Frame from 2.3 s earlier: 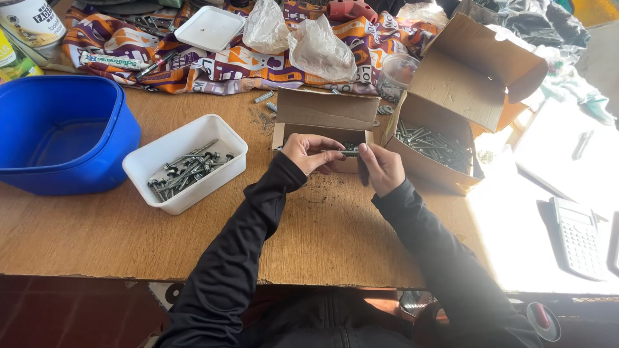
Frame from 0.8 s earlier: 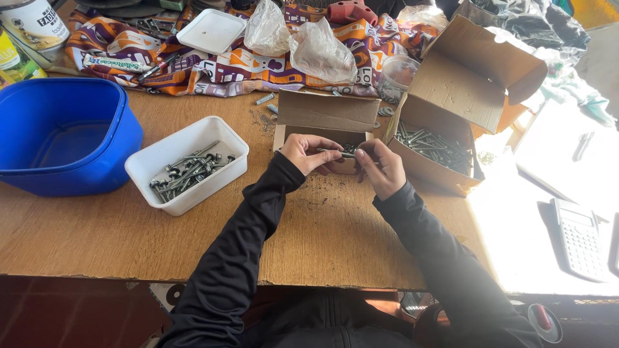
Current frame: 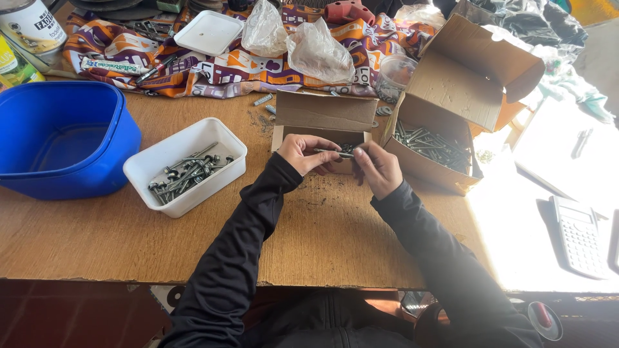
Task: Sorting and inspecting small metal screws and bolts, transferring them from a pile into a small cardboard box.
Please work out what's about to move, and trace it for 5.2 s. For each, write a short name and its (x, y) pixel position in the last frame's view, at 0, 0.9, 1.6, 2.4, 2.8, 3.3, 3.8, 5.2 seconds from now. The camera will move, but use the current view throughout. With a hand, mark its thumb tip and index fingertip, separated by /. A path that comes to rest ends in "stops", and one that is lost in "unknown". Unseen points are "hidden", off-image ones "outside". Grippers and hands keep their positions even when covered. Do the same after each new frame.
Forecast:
left hand: (340, 154)/(339, 147) (343, 159)/(343, 150) (341, 158)/(341, 148) (342, 158)/(342, 147) (341, 158)/(340, 146) (345, 164)/(346, 152) (342, 160)/(342, 148) (349, 166)/(350, 151)
right hand: (358, 149)/(351, 159) (360, 148)/(352, 169) (355, 152)/(351, 159) (357, 151)/(352, 158) (353, 156)/(352, 156) (362, 149)/(353, 169) (352, 155)/(352, 157) (362, 152)/(356, 175)

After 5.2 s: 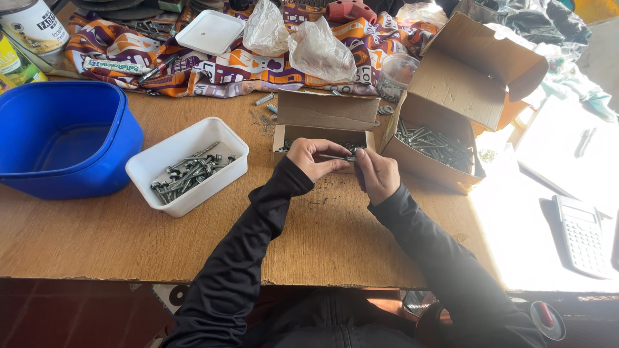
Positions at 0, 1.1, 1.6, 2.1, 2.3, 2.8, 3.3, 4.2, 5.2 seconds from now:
right hand: (362, 151)/(356, 174) (356, 153)/(347, 163) (362, 149)/(354, 169) (355, 156)/(350, 162) (361, 149)/(351, 171) (359, 153)/(351, 162) stops

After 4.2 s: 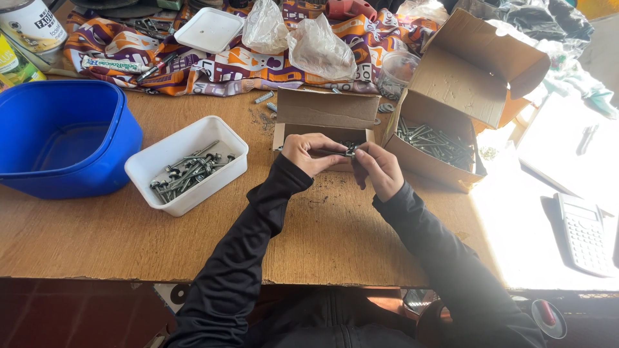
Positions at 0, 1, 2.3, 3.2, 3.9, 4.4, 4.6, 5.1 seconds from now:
long metal screw: (335, 153) (334, 152) (336, 154) (336, 158) (335, 159) (337, 156) (304, 146) hidden
metal and black rubber washer: (350, 152) (348, 152) (349, 154) (349, 158) (348, 158) (353, 154) (318, 144) hidden
left hand: (348, 160)/(348, 148) (347, 161)/(347, 149) (343, 161)/(348, 153) (346, 165)/(351, 159) (346, 165)/(350, 150) (350, 161)/(353, 147) (318, 151)/(318, 139) (279, 148)/(276, 141)
right hand: (360, 151)/(350, 162) (355, 155)/(349, 160) (355, 155)/(346, 160) (355, 154)/(347, 171) (352, 158)/(346, 172) (359, 149)/(348, 176) (381, 135)/(375, 154) (425, 149)/(443, 132)

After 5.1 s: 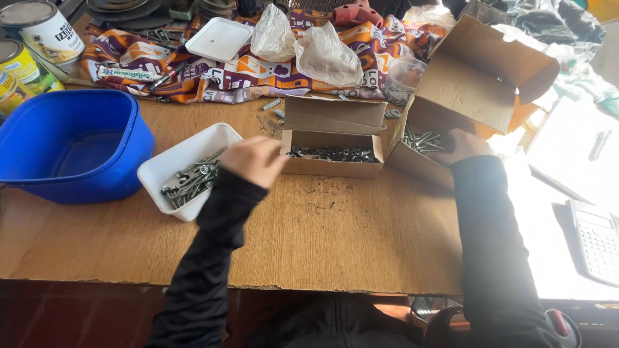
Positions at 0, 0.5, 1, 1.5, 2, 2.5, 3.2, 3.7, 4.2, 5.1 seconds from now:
metal and black rubber washer: hidden hidden hidden (339, 138) (343, 147) (346, 148) (346, 152) stops
left hand: (284, 155)/(282, 148) (315, 144)/(318, 142) (314, 147)/(321, 149) (339, 139)/(337, 131) (344, 146)/(339, 137) (346, 147)/(342, 141) (347, 153)/(344, 145) (344, 152)/(341, 144) (350, 159)/(347, 149) (348, 157)/(346, 147)
right hand: (430, 156)/(449, 139) (437, 167)/(430, 161) (456, 125)/(461, 121) (375, 155)/(372, 149) (371, 160)/(368, 154) (375, 160)/(371, 155) (374, 157)/(372, 150) (369, 160)/(373, 147) (379, 152)/(373, 159) (376, 154)/(371, 150)

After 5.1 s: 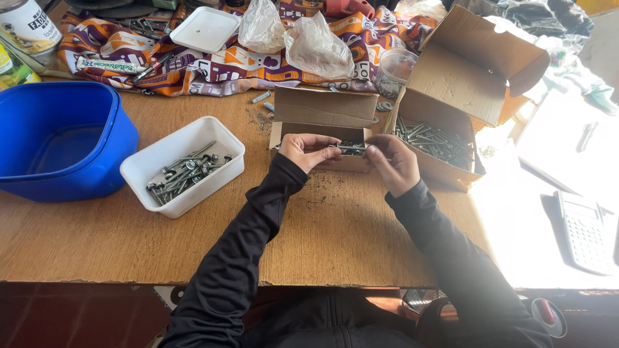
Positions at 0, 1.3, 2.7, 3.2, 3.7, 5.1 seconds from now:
long metal screw: (350, 148) (349, 151) (346, 152) (347, 156) (345, 159) (341, 157)
left hand: (341, 150)/(339, 140) (343, 154)/(342, 144) (342, 157)/(341, 146) (344, 159)/(341, 148) (344, 165)/(343, 152) (339, 161)/(338, 150)
right hand: (369, 147)/(364, 143) (368, 149)/(362, 161) (362, 156)/(359, 160) (376, 150)/(365, 165) (368, 157)/(362, 176) (357, 162)/(361, 161)

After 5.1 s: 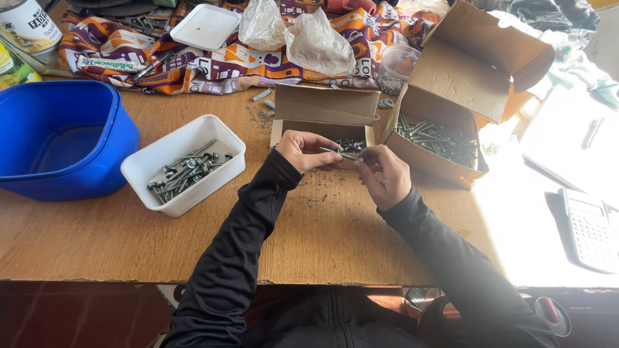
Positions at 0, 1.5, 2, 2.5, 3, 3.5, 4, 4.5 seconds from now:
right hand: (358, 160)/(362, 159) (370, 150)/(359, 164) (360, 159)/(358, 157) (365, 154)/(356, 175) (355, 163)/(356, 154) (363, 154)/(355, 167) (358, 161)/(355, 161) (365, 154)/(357, 170)

